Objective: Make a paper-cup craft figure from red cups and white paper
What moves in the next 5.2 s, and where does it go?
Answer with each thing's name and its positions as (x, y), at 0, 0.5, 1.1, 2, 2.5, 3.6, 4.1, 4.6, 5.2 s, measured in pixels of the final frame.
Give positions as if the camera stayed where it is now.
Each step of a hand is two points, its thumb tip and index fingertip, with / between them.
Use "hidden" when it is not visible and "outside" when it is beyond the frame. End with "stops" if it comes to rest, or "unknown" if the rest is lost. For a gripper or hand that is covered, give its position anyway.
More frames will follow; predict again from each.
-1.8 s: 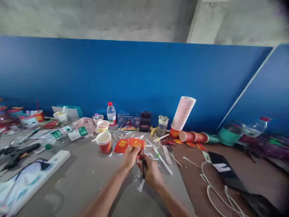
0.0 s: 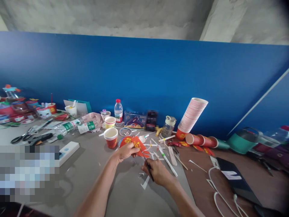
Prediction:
black-handled scissors: (148, 166) (147, 166) (150, 164) (152, 164) (153, 161) (160, 160) stops
trimmed red cup piece with gold print: (139, 145) (141, 148) (142, 148) (144, 150) (151, 145) (155, 148) stops
left hand: (141, 150)/(139, 153) (144, 154)/(141, 157) (137, 139)/(138, 143) (142, 143)/(140, 145) (150, 152)/(146, 153) (154, 152)/(153, 163) (155, 152)/(155, 163) (155, 152)/(155, 164) (152, 152)/(153, 156)
right hand: (144, 166)/(145, 171) (143, 166)/(144, 171) (145, 165)/(147, 169) (143, 164)/(143, 165) (146, 158)/(148, 166) (155, 153)/(155, 164) stops

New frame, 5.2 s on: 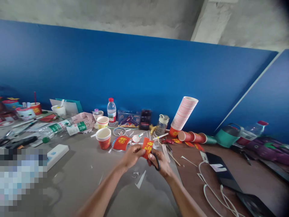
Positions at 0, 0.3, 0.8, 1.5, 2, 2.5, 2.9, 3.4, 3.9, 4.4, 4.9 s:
black-handled scissors: (154, 159) (154, 158) (154, 157) (151, 159) (148, 157) (147, 158) (147, 159) stops
trimmed red cup piece with gold print: (148, 147) (145, 147) (145, 147) (137, 148) (136, 143) (136, 143) (135, 143) (136, 144) (138, 146) stops
left hand: (146, 151)/(147, 155) (144, 150)/(142, 153) (143, 149)/(141, 154) (137, 143)/(135, 141) (137, 140)/(132, 145) (139, 141)/(135, 146) (139, 144)/(136, 147) (138, 145)/(134, 147) (140, 149)/(138, 151) (141, 150)/(140, 152) (142, 150)/(140, 153)
right hand: (148, 154)/(150, 163) (149, 154)/(151, 163) (148, 154)/(151, 161) (145, 160)/(148, 162) (142, 157)/(146, 162) (141, 158)/(145, 163) (140, 160)/(144, 164) (139, 160)/(144, 166) (140, 159)/(144, 166) stops

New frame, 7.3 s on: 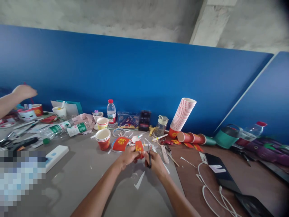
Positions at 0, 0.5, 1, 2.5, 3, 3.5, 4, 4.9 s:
black-handled scissors: (149, 157) (151, 154) (153, 153) (155, 151) (155, 151) (147, 158) (146, 160) (146, 162)
trimmed red cup piece with gold print: (139, 148) (139, 147) (141, 148) (143, 148) (140, 145) (135, 143) stops
left hand: (143, 152)/(141, 155) (143, 150)/(141, 152) (145, 152)/(142, 154) (146, 152)/(145, 153) (143, 149)/(142, 149) (138, 143)/(137, 146) (141, 147)/(139, 150) (139, 144)/(139, 147)
right hand: (142, 151)/(145, 160) (144, 153)/(147, 145) (147, 151)/(149, 146) (150, 150)/(151, 147) (149, 149)/(151, 146) (142, 159)/(142, 156) (143, 161)/(142, 157) (142, 165)/(141, 162)

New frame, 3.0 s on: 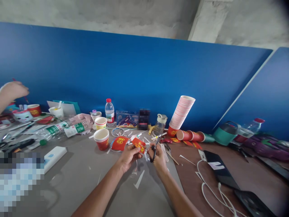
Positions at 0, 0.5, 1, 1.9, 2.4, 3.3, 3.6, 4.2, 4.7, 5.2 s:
black-handled scissors: (154, 150) (146, 157) (145, 159) stops
trimmed red cup piece with gold print: (139, 145) (134, 142) (137, 144) stops
left hand: (143, 148)/(141, 149) (137, 143)/(137, 145) (140, 146)/(139, 149) (138, 144)/(138, 146) stops
right hand: (148, 148)/(150, 146) (142, 159)/(142, 155) (143, 160)/(142, 156) (141, 164)/(140, 162) (141, 163)/(141, 161) (141, 163)/(142, 162) (141, 163)/(141, 161) (140, 162)/(141, 162) stops

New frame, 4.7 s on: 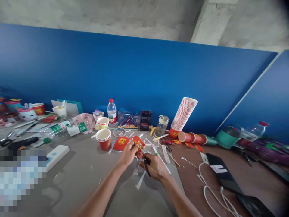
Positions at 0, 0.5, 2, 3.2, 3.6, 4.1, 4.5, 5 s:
trimmed red cup piece with gold print: (138, 143) (138, 143) (142, 147) (139, 149) (140, 148) (144, 151) (146, 152) (147, 150)
left hand: (141, 145)/(142, 145) (140, 144)/(141, 146) (143, 149)/(145, 150) (137, 143)/(136, 144) (137, 141)/(136, 144) (141, 144)/(138, 149) stops
right hand: (141, 162)/(143, 164) (140, 162)/(143, 164) (141, 161)/(143, 158) (140, 164)/(143, 163) (141, 162)/(144, 162) (143, 166)/(146, 162) (144, 165)/(147, 162) (141, 161)/(142, 157)

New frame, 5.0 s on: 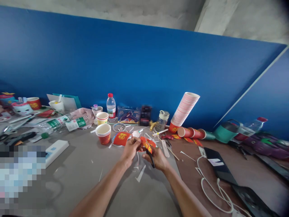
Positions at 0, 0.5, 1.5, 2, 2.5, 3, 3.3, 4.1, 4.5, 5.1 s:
black-handled scissors: (150, 155) (152, 155) (153, 156) (161, 145) (158, 145) (160, 144) (157, 146) (155, 147) (164, 144) (161, 145)
trimmed red cup piece with gold print: (147, 145) (149, 145) (143, 139) (148, 141) (149, 149) (140, 148) (140, 148) (140, 148) (140, 148) hidden
wide red cup piece with gold print: (121, 139) (121, 139) (121, 139) (121, 139) (121, 139) (127, 137) (123, 137) (136, 132) (152, 140) (150, 140)
left hand: (143, 140)/(140, 144) (145, 141)/(141, 146) (139, 137)/(137, 140) (145, 143)/(142, 145) (149, 148)/(146, 151) (132, 138)/(133, 134) (134, 144)/(139, 139) (136, 139)/(133, 127) (149, 151)/(142, 133) (147, 145)/(144, 141)
right hand: (141, 155)/(142, 152) (145, 156)/(143, 154) (148, 160)/(142, 152) (153, 144)/(155, 138) (152, 146)/(154, 140) (153, 143)/(156, 140) (151, 144)/(154, 141) (149, 145)/(150, 143) (157, 141)/(159, 143) (154, 142)/(156, 141)

